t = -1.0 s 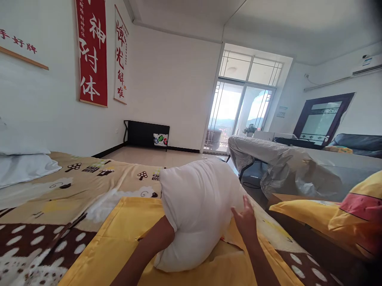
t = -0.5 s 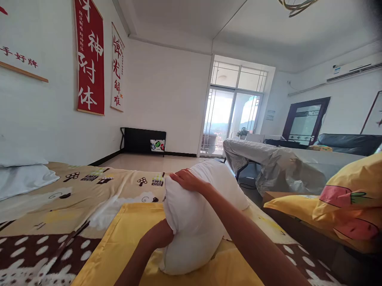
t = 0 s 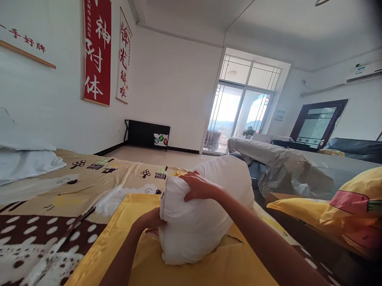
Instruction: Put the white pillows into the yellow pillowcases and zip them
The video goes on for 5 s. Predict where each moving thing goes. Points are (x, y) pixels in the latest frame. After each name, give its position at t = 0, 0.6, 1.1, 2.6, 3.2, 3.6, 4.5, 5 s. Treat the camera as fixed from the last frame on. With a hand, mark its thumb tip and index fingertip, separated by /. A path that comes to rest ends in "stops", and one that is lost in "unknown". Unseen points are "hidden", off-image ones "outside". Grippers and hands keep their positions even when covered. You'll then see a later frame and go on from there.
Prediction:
white pillow: (204, 208) (205, 206) (214, 200) (228, 199) (227, 191) (227, 210) (224, 207) (225, 204)
yellow pillowcase: (161, 266) (173, 273) (175, 284) (174, 264) (173, 247) stops
left hand: (162, 227)/(172, 217) (173, 212)/(170, 202) (164, 216)/(162, 219) (162, 213)/(163, 214) (175, 204)/(166, 179) (188, 213)/(178, 185) (180, 209)/(182, 212) (181, 221)/(184, 225)
right hand: (184, 203)/(176, 185) (177, 196)/(174, 192) (178, 265)/(167, 227) (180, 224)/(170, 215) (203, 175)/(200, 177) (190, 198)/(182, 193) (203, 258)/(187, 212) (203, 225)/(191, 191)

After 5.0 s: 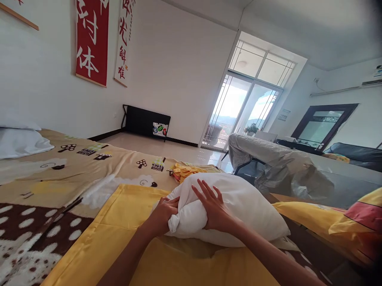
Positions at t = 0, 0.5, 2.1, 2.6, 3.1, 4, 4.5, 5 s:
white pillow: (230, 207) (226, 205) hidden (238, 233) (224, 239) (226, 224) (231, 226) (231, 216)
yellow pillowcase: (170, 256) (170, 256) (183, 260) (161, 261) (140, 262) (125, 244) (126, 238) (126, 237)
left hand: (178, 220)/(181, 225) (180, 220)/(180, 225) (167, 225)/(172, 231) unknown
right hand: (202, 225)/(192, 187) (195, 217)/(186, 199) unknown

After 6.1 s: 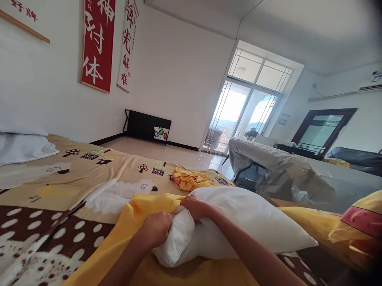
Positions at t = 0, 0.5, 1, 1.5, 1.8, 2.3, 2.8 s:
white pillow: (236, 222) (244, 227) (259, 240) (262, 247) (262, 251) (267, 266) (256, 265)
yellow pillowcase: (155, 262) outside outside outside outside outside (157, 282)
left hand: (168, 226)/(170, 229) (167, 285)/outside (185, 277)/(184, 283) (213, 254)/(216, 258) (190, 267)/(180, 277) (208, 243)/(207, 251) outside
right hand: (195, 222)/(185, 213) (195, 222)/(184, 210) (220, 284)/(199, 244) (194, 243)/(189, 244) outside/(211, 255) (203, 263)/(205, 270) (195, 271)/(199, 277)

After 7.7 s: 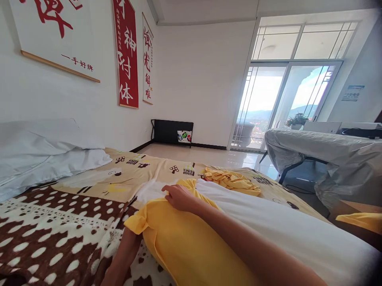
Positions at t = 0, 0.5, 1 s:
white pillow: (278, 234) (273, 230) (265, 227)
right hand: (167, 198)/(162, 192) (165, 197)/(163, 197) (163, 191)/(163, 191)

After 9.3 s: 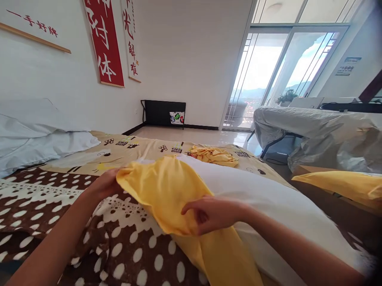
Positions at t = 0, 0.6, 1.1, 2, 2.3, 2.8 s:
white pillow: (266, 214) (253, 209) (280, 207) (260, 209) (266, 211) (263, 207)
yellow pillowcase: (182, 203) (168, 209) (156, 205) (156, 226) (150, 223) (149, 219)
right hand: (195, 206)/(187, 200) (216, 159)/(220, 163) (231, 151)/(240, 153) (167, 189)/(161, 161) (171, 200)/(163, 169) (169, 202)/(164, 174)

